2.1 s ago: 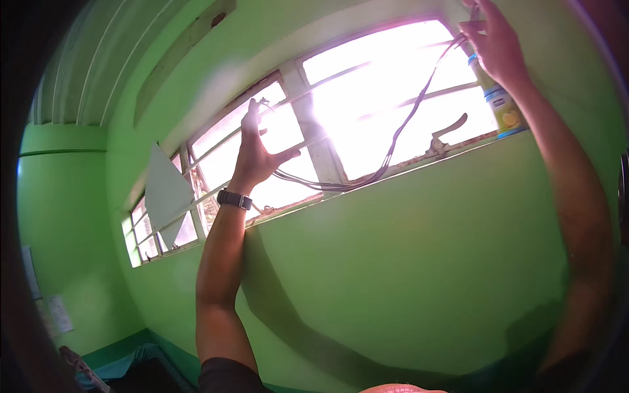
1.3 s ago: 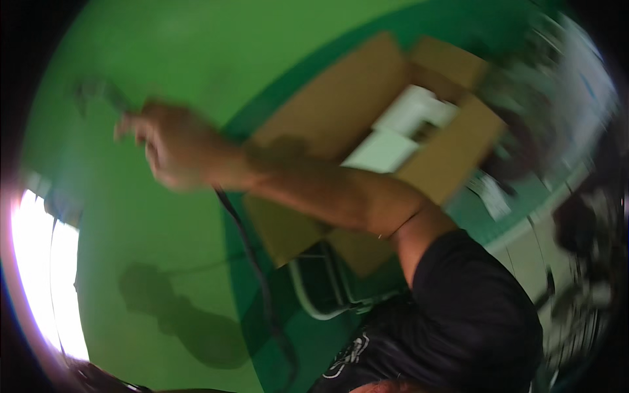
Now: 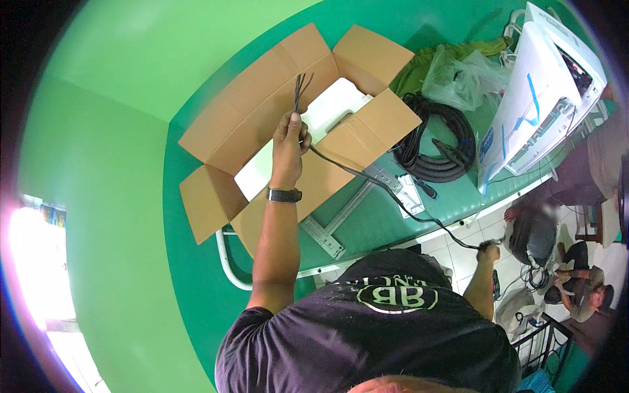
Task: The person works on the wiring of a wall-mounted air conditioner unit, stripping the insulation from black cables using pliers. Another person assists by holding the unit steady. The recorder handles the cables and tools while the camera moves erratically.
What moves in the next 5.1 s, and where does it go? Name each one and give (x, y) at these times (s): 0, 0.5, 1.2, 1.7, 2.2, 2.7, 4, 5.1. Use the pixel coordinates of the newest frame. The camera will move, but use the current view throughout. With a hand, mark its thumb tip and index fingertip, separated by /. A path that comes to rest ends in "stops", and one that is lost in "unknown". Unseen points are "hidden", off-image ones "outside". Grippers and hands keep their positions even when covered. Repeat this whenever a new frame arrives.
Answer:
bunch of black wires: (388, 192) (423, 215) (446, 206) (453, 210) (451, 214) (486, 234) (493, 250) (540, 234)
left hand: (297, 115)/(303, 118) (344, 124)/(352, 123) (449, 170)/(439, 160) (446, 172)/(445, 171) (413, 169)/(405, 169) (382, 215)/(385, 215) (485, 234)/(489, 226) (538, 206)/(537, 205)
right hand: (494, 238)/(492, 239) (551, 260)/(549, 253) (457, 180)/(458, 177) (462, 200)/(463, 205) (493, 214)/(490, 226) (550, 196)/(545, 191) (493, 263)/(488, 256) (529, 224)/(524, 226)

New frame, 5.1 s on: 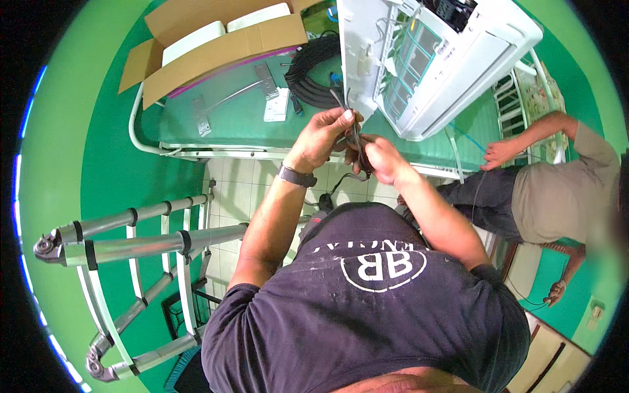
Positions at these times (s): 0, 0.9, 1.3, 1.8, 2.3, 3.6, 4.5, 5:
bunch of black wires: (362, 162) (366, 145) (357, 156) (341, 149) (357, 160) (345, 112) (331, 119) (315, 123)
left hand: (351, 115)/(360, 121) (351, 113)/(360, 119) (356, 117)/(361, 127) (344, 101)/(352, 105) (338, 99)/(348, 105) (231, 1)/outside (224, 78)/(236, 65) (115, 99)/(117, 94)
right hand: (350, 144)/(345, 146) (369, 126)/(366, 125) (346, 131)/(340, 138) (352, 145)/(359, 126) (356, 124)/(360, 119) (346, 113)/(343, 112) (366, 162)/(363, 158) (404, 155)/(404, 156)

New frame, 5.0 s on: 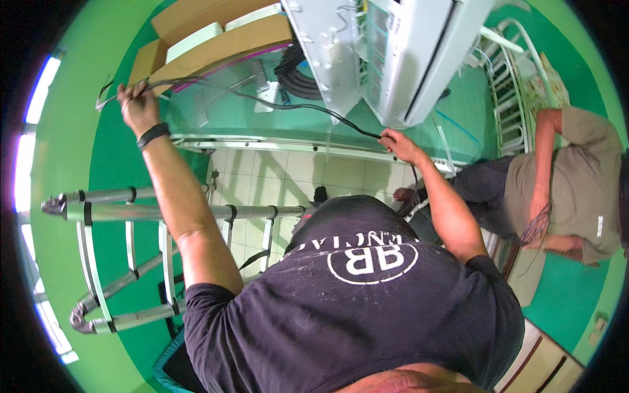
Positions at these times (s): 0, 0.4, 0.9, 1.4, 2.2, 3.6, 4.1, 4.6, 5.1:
bunch of black wires: (280, 106) (308, 111) (331, 111) (320, 129) (325, 142) (325, 139) (327, 136) (318, 138) (334, 147)
left hand: (119, 90)/(121, 86) (131, 103)/(134, 109) (218, 143)/(224, 140) (296, 173)/(296, 161) (312, 103)/(324, 103) (320, 99)/(335, 92) (310, 74)/(320, 77) (324, 101)/(330, 103) (326, 101)/(337, 105)
right hand: (380, 140)/(381, 142) (415, 146)/(412, 149) (413, 137)/(403, 135) (348, 128)/(342, 129) (338, 112)/(334, 116) (335, 130)/(326, 136) (342, 118)/(344, 113) (333, 121)/(338, 114) (346, 121)/(344, 127)

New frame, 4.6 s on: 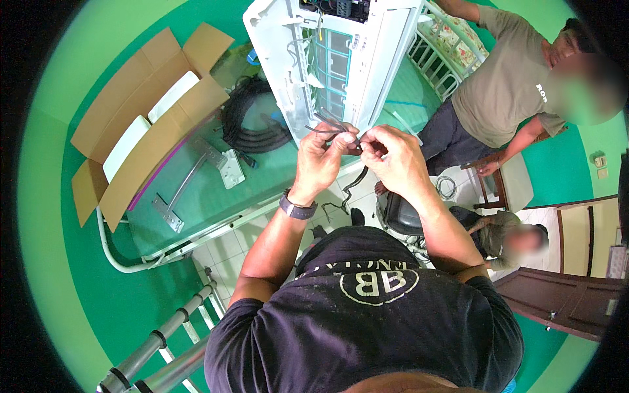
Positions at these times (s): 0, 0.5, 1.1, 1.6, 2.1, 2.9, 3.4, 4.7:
bunch of black wires: (362, 172) (370, 173) (364, 173) (363, 182) (360, 194) (360, 176) (352, 172) (316, 126)
left hand: (350, 137)/(353, 136) (350, 136)/(356, 135) (360, 136)/(359, 135) (353, 132)/(354, 134) (357, 161)/(357, 163) (359, 165)/(359, 166) (334, 150)/(340, 148) (170, 38)/(151, 24)
right hand: (366, 151)/(368, 143) (363, 147)/(361, 153) (365, 167)/(374, 145) (370, 154)/(372, 150) (353, 176)/(346, 167) (366, 186)/(367, 181) (415, 223)/(420, 221) (347, 172)/(339, 168)

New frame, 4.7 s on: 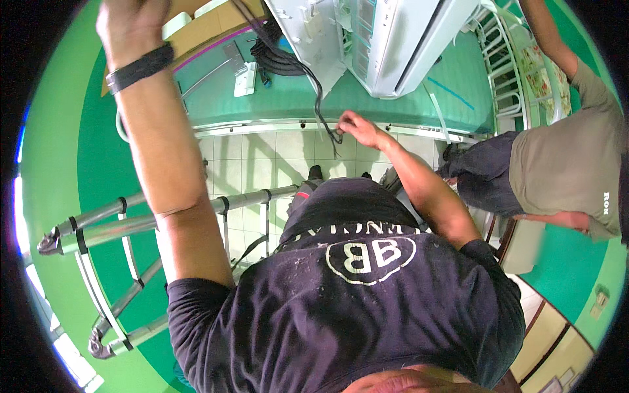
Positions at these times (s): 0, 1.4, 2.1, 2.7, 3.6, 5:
bunch of black wires: (300, 67) (358, 117) (365, 134) (352, 156) (392, 139) (373, 125)
left hand: outside (356, 76)/(360, 78) (376, 98)/(383, 87) (371, 102)/(374, 120) (389, 137)/(386, 153) (369, 128)/(376, 142)
right hand: (339, 127)/(336, 120) (399, 61)/(386, 40) (403, 58)/(396, 96) (386, 104)/(390, 93) (406, 141)/(403, 135) (387, 112)/(382, 92)

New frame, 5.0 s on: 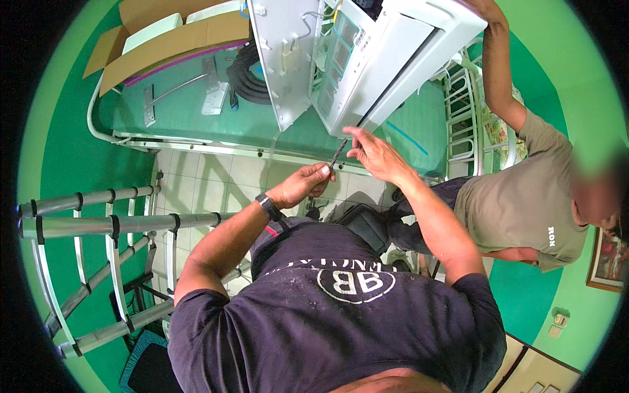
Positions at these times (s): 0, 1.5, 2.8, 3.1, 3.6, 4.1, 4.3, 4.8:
bunch of black wires: (332, 165) (290, 121) (441, 145) (470, 111) (468, 76) (454, 75) (453, 67) (448, 40)
left hand: (328, 167)/(332, 181) (171, 43)/(186, 31) (345, 20)/(345, 12) (336, 16)/(335, 13) (289, 33)/(271, 20) (279, 14)/(259, 8) outside outside
right hand: (347, 154)/(346, 134) (324, 161)/(326, 159) (497, 127)/(486, 115) (493, 102)/(483, 92) (492, 88)/(482, 81) (479, 90)/(476, 80) (472, 82)/(472, 68) (461, 61)/(458, 40)

